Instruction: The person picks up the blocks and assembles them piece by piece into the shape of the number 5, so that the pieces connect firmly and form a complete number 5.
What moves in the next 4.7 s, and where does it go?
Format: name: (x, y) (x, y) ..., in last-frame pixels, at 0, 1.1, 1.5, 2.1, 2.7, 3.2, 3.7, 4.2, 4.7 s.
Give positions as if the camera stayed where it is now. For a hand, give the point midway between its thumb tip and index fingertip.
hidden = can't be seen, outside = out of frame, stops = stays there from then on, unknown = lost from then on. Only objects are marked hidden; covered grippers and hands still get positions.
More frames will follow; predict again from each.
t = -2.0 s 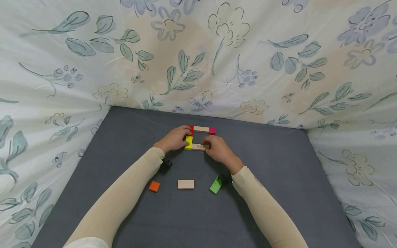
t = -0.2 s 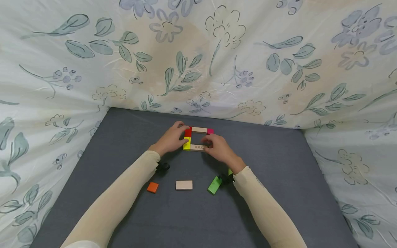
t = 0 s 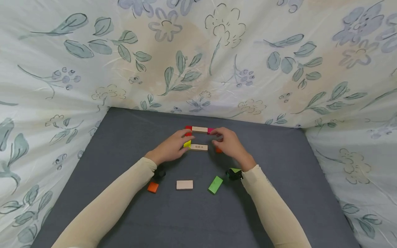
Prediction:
small orange square block: (218, 149) (218, 149) (220, 149) (219, 149) (218, 148) (217, 147) (213, 145) (210, 146) (210, 146)
left hand: (193, 144) (197, 159) stops
right hand: (213, 138) (223, 145) (221, 148) (220, 150) (220, 149) (217, 147) (214, 146) (211, 147) (210, 148)

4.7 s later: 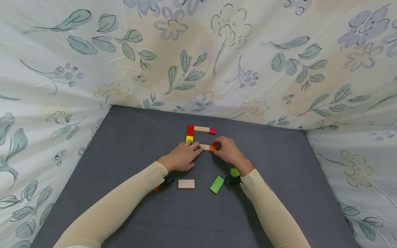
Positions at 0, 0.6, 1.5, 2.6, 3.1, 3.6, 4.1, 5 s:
right hand: (213, 149) (213, 150) (214, 148) (231, 149) (240, 153) (246, 160) (244, 168) (238, 170)

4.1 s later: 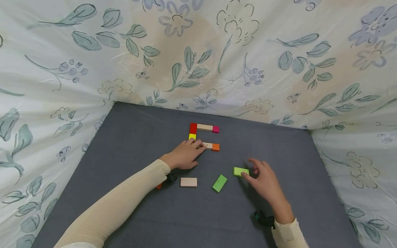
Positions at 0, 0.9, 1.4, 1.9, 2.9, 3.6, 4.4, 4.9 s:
lime green rectangular block: (241, 172) (241, 172) (240, 172) (239, 170) (230, 163) (223, 157) (218, 158) (215, 160)
right hand: (247, 168) (241, 170) (241, 169) (241, 169) (233, 163) (225, 157) (219, 159) (216, 161)

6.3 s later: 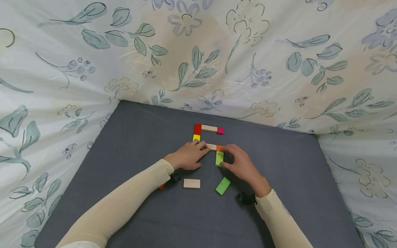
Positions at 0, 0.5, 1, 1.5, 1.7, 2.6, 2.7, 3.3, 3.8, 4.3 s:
left hand: (208, 157) (208, 158) (208, 157) (209, 155) (209, 154) (216, 160) (218, 164) (226, 185) (228, 188) (225, 186)

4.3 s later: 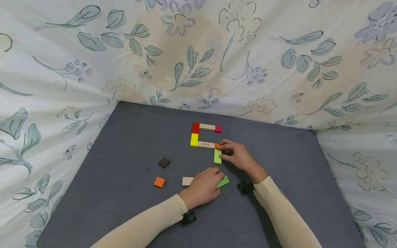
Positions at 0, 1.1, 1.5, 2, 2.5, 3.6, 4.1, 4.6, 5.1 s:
green rectangular block: (221, 182) (215, 173) (214, 172) stops
left hand: (223, 184) (216, 174) (215, 173) (214, 172) (214, 171) (215, 170) (216, 170) (214, 167) (199, 174)
right hand: (220, 153) (220, 153) (220, 153) (219, 152) (219, 152) (220, 152) (220, 152) (223, 155) (219, 173)

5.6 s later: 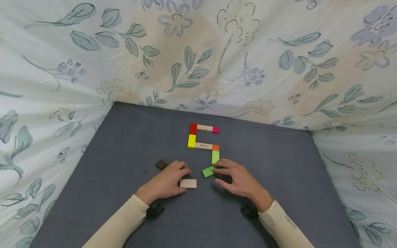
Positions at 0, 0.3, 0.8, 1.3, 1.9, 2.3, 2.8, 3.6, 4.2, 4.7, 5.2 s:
wide pale wooden block: (189, 183) (189, 183) (189, 183) (189, 183) (192, 176) (195, 175) stops
left hand: (191, 184) (190, 185) (191, 185) (190, 186) (193, 179) (196, 177) (197, 177) (197, 177) (196, 177) (197, 176) (180, 159)

